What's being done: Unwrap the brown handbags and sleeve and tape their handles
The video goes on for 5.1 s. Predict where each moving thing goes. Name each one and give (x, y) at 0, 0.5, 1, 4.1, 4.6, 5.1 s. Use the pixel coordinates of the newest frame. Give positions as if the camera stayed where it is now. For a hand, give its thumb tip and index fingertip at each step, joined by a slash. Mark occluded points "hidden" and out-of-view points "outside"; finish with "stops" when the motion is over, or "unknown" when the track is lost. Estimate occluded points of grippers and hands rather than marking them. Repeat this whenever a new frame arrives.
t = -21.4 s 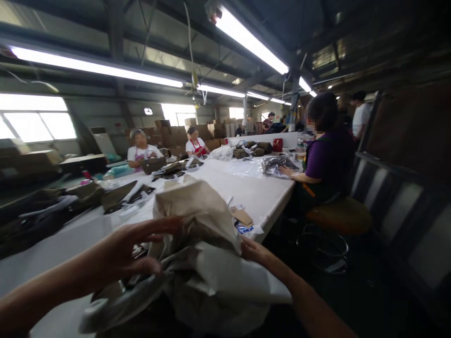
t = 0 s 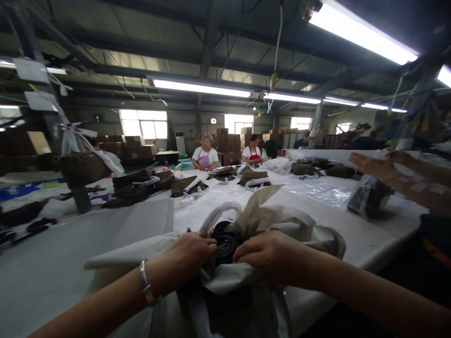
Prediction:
crumpled beige packing paper: (254, 244) (246, 267) (222, 256) (249, 231) (240, 229) (231, 227)
brown handbag with white-sleeved handles: (225, 302) (236, 311) (229, 297) (215, 256) (203, 266) (223, 258)
coiled dark shoulder strap: (225, 242) (222, 263) hidden hidden hidden hidden
left hand: (206, 258)/(215, 265) (199, 299)/(219, 317) (206, 281)/(207, 285) (198, 265)/(186, 279) (219, 230)/(217, 229) (187, 218)/(188, 218)
right hand: (251, 263)/(236, 269) (261, 259)/(232, 253) (243, 229)/(235, 224) (214, 278)/(210, 283) unknown

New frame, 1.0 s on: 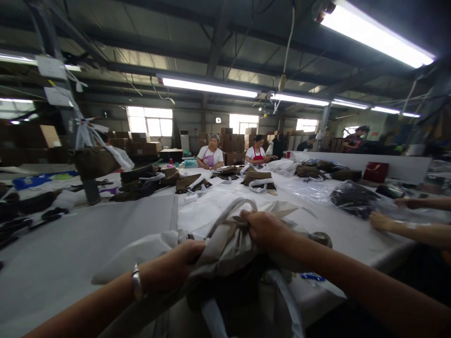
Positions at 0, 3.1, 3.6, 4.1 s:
crumpled beige packing paper: (229, 249) (255, 227) (246, 225) (238, 223)
brown handbag with white-sleeved handles: (236, 286) (221, 249) (212, 256) (230, 251)
left hand: (215, 270)/(216, 273) (206, 255)/(195, 267) (227, 225)/(225, 223) (197, 211)/(198, 211)
right hand: (249, 225)/(241, 221) (219, 270)/(215, 275) unknown

